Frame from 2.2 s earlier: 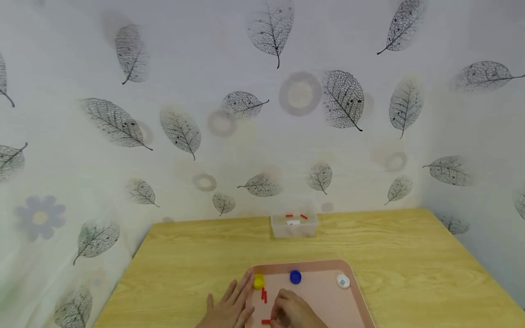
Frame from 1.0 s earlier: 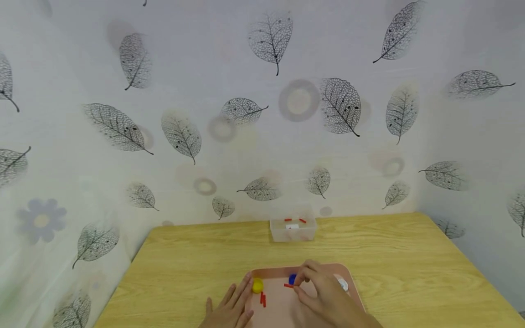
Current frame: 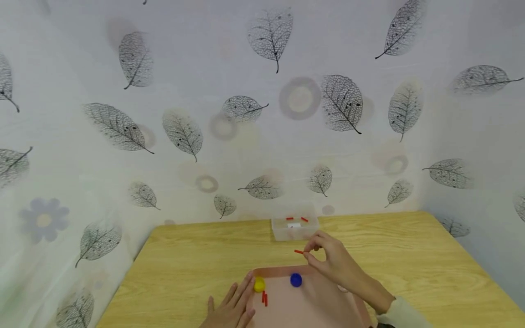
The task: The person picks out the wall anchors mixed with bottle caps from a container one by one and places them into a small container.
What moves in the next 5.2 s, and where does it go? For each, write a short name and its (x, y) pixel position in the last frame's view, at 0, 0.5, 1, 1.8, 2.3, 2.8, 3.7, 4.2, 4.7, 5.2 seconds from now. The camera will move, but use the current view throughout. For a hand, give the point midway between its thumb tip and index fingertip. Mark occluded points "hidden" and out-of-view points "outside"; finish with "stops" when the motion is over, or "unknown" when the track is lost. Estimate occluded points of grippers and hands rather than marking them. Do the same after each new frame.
red wall anchor: (299, 251) (300, 245) (301, 234) (299, 220) (296, 219) (295, 220) hidden hidden hidden hidden
right hand: (305, 256) (305, 248) (305, 237) (304, 223) (301, 221) (299, 221) (297, 221) (297, 219) (295, 224) (297, 234)

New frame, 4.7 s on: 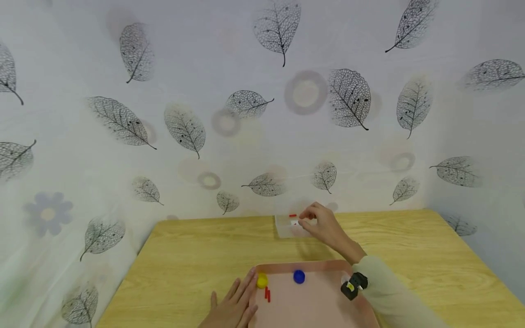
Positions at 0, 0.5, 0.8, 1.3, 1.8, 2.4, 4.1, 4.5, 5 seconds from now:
red wall anchor: (269, 296) (269, 296) (269, 296) (269, 296) (269, 296) (269, 296) (272, 296) (273, 288) (283, 284)
right hand: (299, 221) (302, 232) (301, 239) (295, 256) (284, 269) (274, 283) (275, 302) (277, 294) (286, 289)

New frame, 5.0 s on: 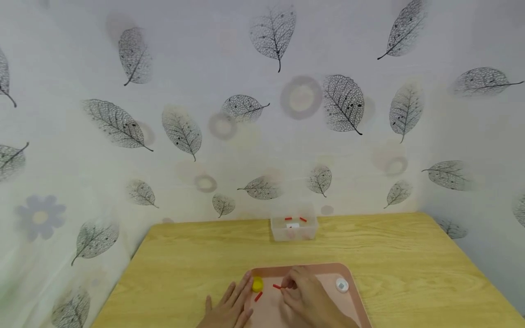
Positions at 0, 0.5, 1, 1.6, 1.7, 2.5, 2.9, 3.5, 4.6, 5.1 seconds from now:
red wall anchor: (277, 287) (286, 274) (294, 262) (295, 247) (296, 244) (300, 228) (298, 221) (297, 216) (292, 218) (286, 226)
left hand: (254, 299) (254, 295) (255, 296) (256, 309) (256, 309) (257, 304) (255, 294) stops
right hand: (281, 292) (289, 280) (299, 267) (300, 252) (301, 248) (303, 230) (302, 225) (300, 218) (294, 221) (293, 221)

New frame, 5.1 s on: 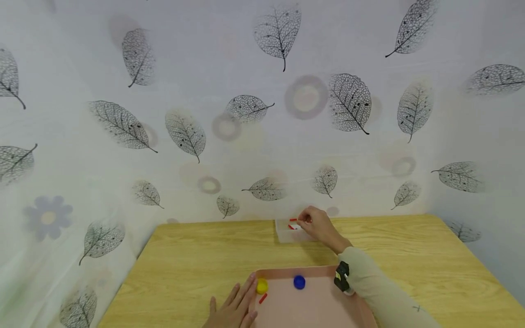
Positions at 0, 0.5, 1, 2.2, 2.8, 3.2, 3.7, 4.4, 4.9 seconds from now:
right hand: (298, 222) (298, 220) (297, 221) (283, 267) (274, 283) (268, 295) (266, 300) (265, 302) (268, 304)

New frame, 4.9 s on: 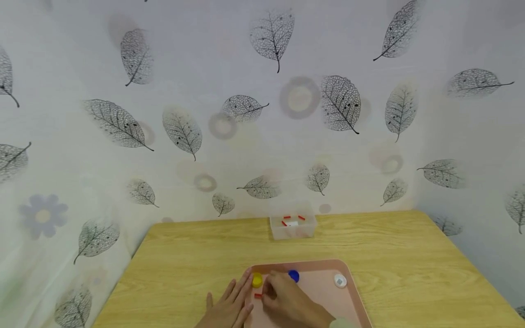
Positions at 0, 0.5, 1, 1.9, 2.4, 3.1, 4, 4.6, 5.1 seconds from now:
red wall anchor: (258, 296) (266, 293) (279, 288) (293, 272) (299, 250) (301, 228) (295, 216) stops
right hand: (262, 298) (270, 297) (283, 292) (297, 277) (304, 255) (305, 230) (299, 218) stops

